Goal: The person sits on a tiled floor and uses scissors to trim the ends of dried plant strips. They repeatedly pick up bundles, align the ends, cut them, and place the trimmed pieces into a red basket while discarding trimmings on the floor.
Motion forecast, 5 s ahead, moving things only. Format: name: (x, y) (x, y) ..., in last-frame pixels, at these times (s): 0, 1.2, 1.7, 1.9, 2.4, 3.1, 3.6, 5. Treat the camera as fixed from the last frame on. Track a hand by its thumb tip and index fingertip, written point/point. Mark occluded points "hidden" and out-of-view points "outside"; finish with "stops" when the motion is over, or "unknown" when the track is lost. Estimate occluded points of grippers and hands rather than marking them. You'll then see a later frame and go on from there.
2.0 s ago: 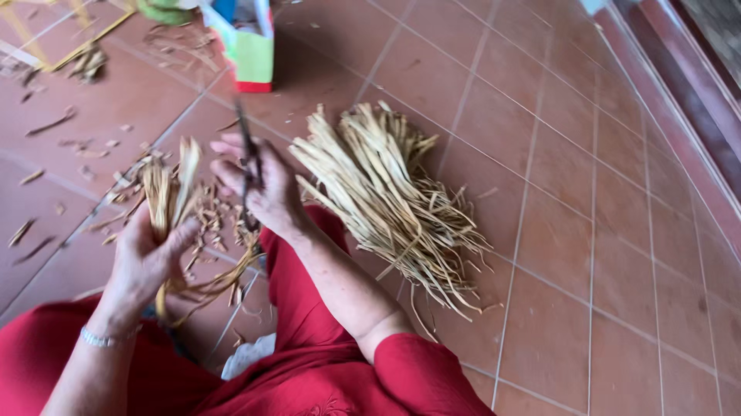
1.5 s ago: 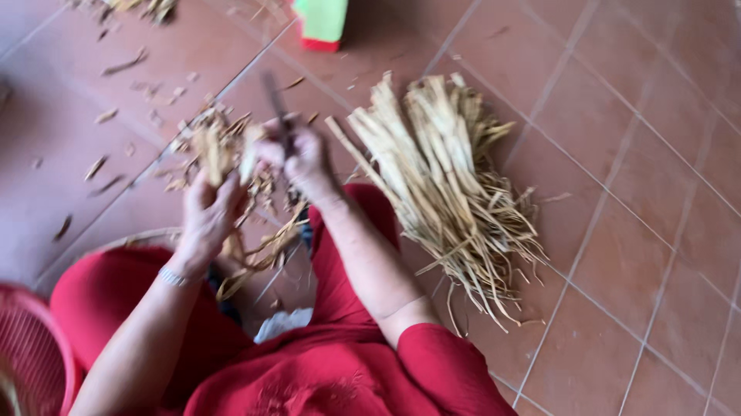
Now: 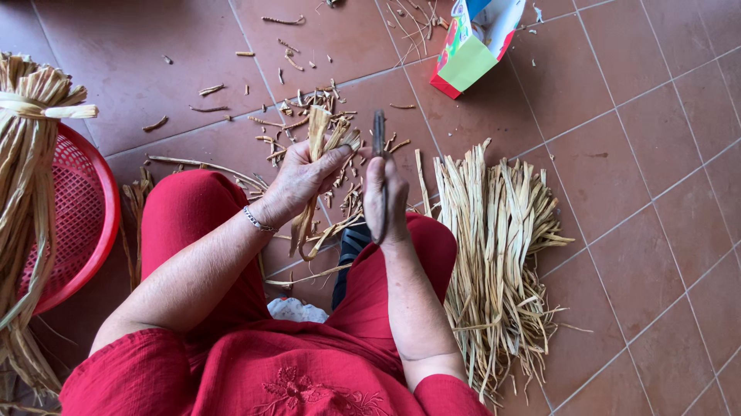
metal scissors: (380, 168) (363, 177) (415, 170) (467, 198) (510, 242) (422, 222) (405, 208) (421, 194)
small bunch of dried plant strips: (314, 168) (318, 158) (300, 154) (290, 188) (274, 238) (354, 200) (354, 188) (305, 151)
single dried plant strip: (423, 183) (423, 183) (423, 183) (423, 183) (423, 183) (423, 183) (423, 183) (407, 167)
left hand: (343, 152)/(346, 160) (343, 148)/(346, 144) (320, 136)/(317, 136) unknown
right hand: (379, 159)/(363, 155) (354, 168)/(354, 151) (428, 162)/(398, 163) (501, 193)/(451, 182) (562, 250)/(500, 225) (416, 206)/(411, 202) (403, 200)/(392, 202) (412, 187)/(417, 182)

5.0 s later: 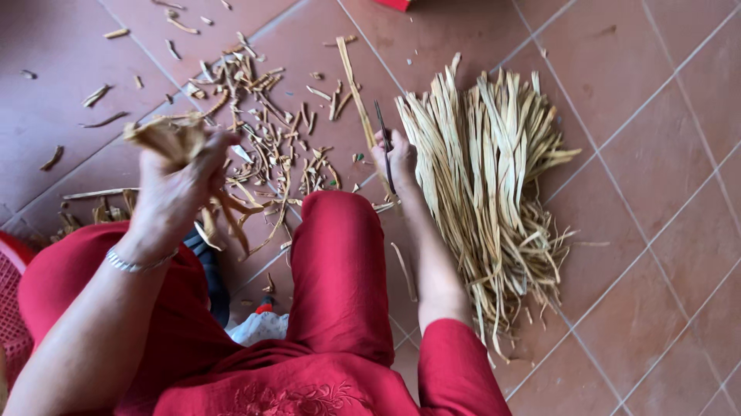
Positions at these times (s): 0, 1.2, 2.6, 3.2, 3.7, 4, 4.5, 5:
metal scissors: (386, 148) (227, 128) (436, 135) (287, 116) (398, 133) (285, 101) (199, 143) (219, 148)
small bunch of dried plant strips: (191, 162) (155, 148) (192, 154) (113, 104) (76, 130) (114, 139) (136, 154) (151, 163)
left hand: (226, 138)/(229, 143) (179, 105)/(176, 104) (222, 122)/(227, 121) (88, 36)/(95, 39) (59, 64)/(50, 50) (119, 91)/(101, 74) (143, 105)/(140, 91) (158, 120)/(157, 104)
right hand: (374, 142)/(378, 134) (206, 126)/(213, 124) (416, 126)/(424, 111) (276, 122)/(268, 101) (377, 110)/(380, 119) (255, 96)/(262, 67) (168, 154)/(186, 117) (191, 148)/(200, 117)

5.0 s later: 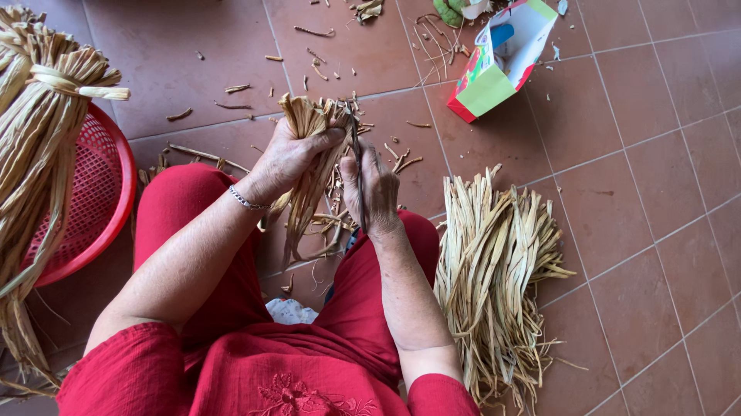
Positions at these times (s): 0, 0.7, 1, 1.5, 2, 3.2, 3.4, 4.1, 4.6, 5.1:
metal scissors: (358, 164) (461, 235) (471, 249) (492, 242) (388, 185) (362, 151) (356, 147) (375, 141) (363, 141) (398, 128)
small bunch of dried plant strips: (313, 156) (276, 172) (285, 177) (307, 174) (315, 126) (309, 148) (305, 147) (322, 142) (334, 155) (350, 142)
left hand: (336, 133)/(338, 125) (296, 140)/(297, 139) (314, 154)/(306, 146) (338, 155)/(340, 159) (321, 84)/(330, 67) (345, 127)/(343, 125) (344, 123)/(340, 125) (351, 141)/(342, 104) (356, 163)/(358, 101) (353, 159)/(337, 94)
right hand: (347, 157)/(353, 142) (453, 218)/(463, 221) (462, 250)/(481, 250) (492, 230)/(485, 231) (381, 182)/(385, 171) (356, 146)/(347, 139) (351, 149)/(344, 141) (349, 140)/(353, 122) (336, 150)/(341, 139) (381, 111)/(382, 110)

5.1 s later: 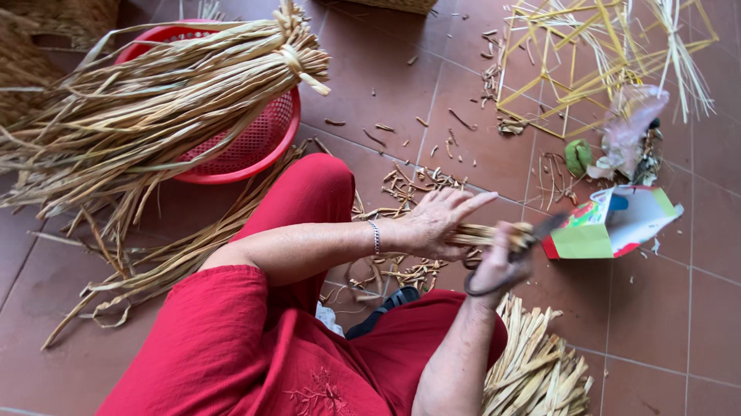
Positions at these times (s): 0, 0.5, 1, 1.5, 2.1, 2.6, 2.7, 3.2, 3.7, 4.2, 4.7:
metal scissors: (515, 250) (431, 301) (406, 358) (368, 325) (362, 315) (486, 275) (495, 260) (491, 264) (491, 271) (486, 262) (488, 263)
small bunch of dried plant strips: (469, 236) (416, 235) (399, 257) (401, 180) (413, 163) (451, 183) (451, 191) (432, 214) (433, 220) (428, 217) (425, 215)
left hand: (463, 251)/(488, 198) (435, 210)/(438, 224) (427, 190)/(427, 195) (434, 86)/(429, 99) (462, 93)/(467, 101) (472, 184)/(484, 168) (466, 199)/(480, 181) (446, 225)/(481, 208) (445, 227)/(478, 216) (436, 220)/(475, 211) (422, 223)/(469, 216)
right hand: (509, 228)/(508, 227) (421, 286)/(421, 279) (392, 350)/(392, 341) (371, 334)/(374, 324) (355, 340)/(366, 304) (475, 274)/(479, 250) (490, 261)/(494, 238) (499, 260)/(482, 239) (502, 264)/(479, 251) (496, 261)/(468, 255) (504, 259)/(465, 246)

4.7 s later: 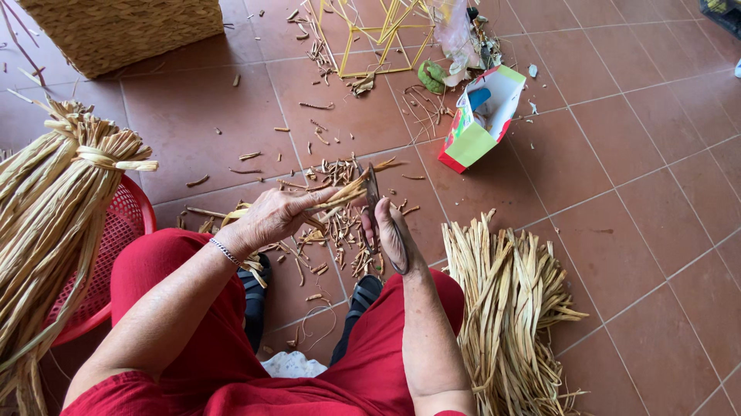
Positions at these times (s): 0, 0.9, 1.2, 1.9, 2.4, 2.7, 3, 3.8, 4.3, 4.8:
metal scissors: (379, 211) (378, 216) (375, 215) (387, 214) (341, 226) (341, 227) (353, 219) (369, 216) (325, 259) (320, 258)
small bunch of dried plant strips: (301, 208) (281, 197) (272, 193) (266, 195) (262, 194) (261, 199) (262, 206) (253, 197) (233, 185) (238, 199)
left hand: (306, 215)/(335, 185) (304, 201)/(312, 180) (295, 191)/(306, 180) (294, 193)/(294, 179) (281, 178)/(294, 186) (282, 187)/(295, 195) (287, 190)/(297, 197) (281, 184)/(290, 190) (262, 174)/(267, 160) (264, 194)/(272, 178)
right hand: (384, 201)/(356, 209) (376, 208)/(364, 206) (372, 212)/(363, 212) (396, 205)/(363, 215) (358, 213)/(318, 230) (362, 206)/(319, 229) (372, 204)/(336, 225) (385, 203)/(350, 219) (348, 235)/(304, 255) (344, 236)/(299, 255)

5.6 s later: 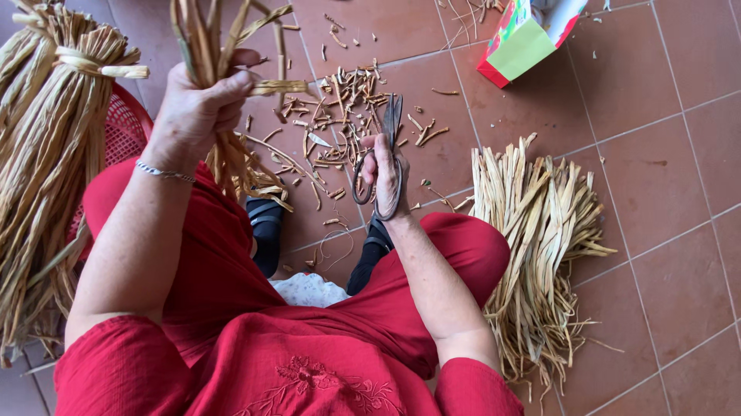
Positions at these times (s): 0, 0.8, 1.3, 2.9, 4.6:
metal scissors: (386, 153) (361, 156) (411, 145) (432, 118) (531, 268)
small bunch of dried plant strips: (214, 92) (244, 99) (231, 113) (49, 150) hidden
left hand: (245, 77)/(250, 60) (286, 96)/(291, 77) (261, 102)/(267, 104) outside (235, 143)/(238, 133)
right hand: (387, 139)/(362, 147) (388, 133)/(346, 153) (426, 131)/(394, 136) (454, 86)/(421, 108) (516, 247)/(526, 249)

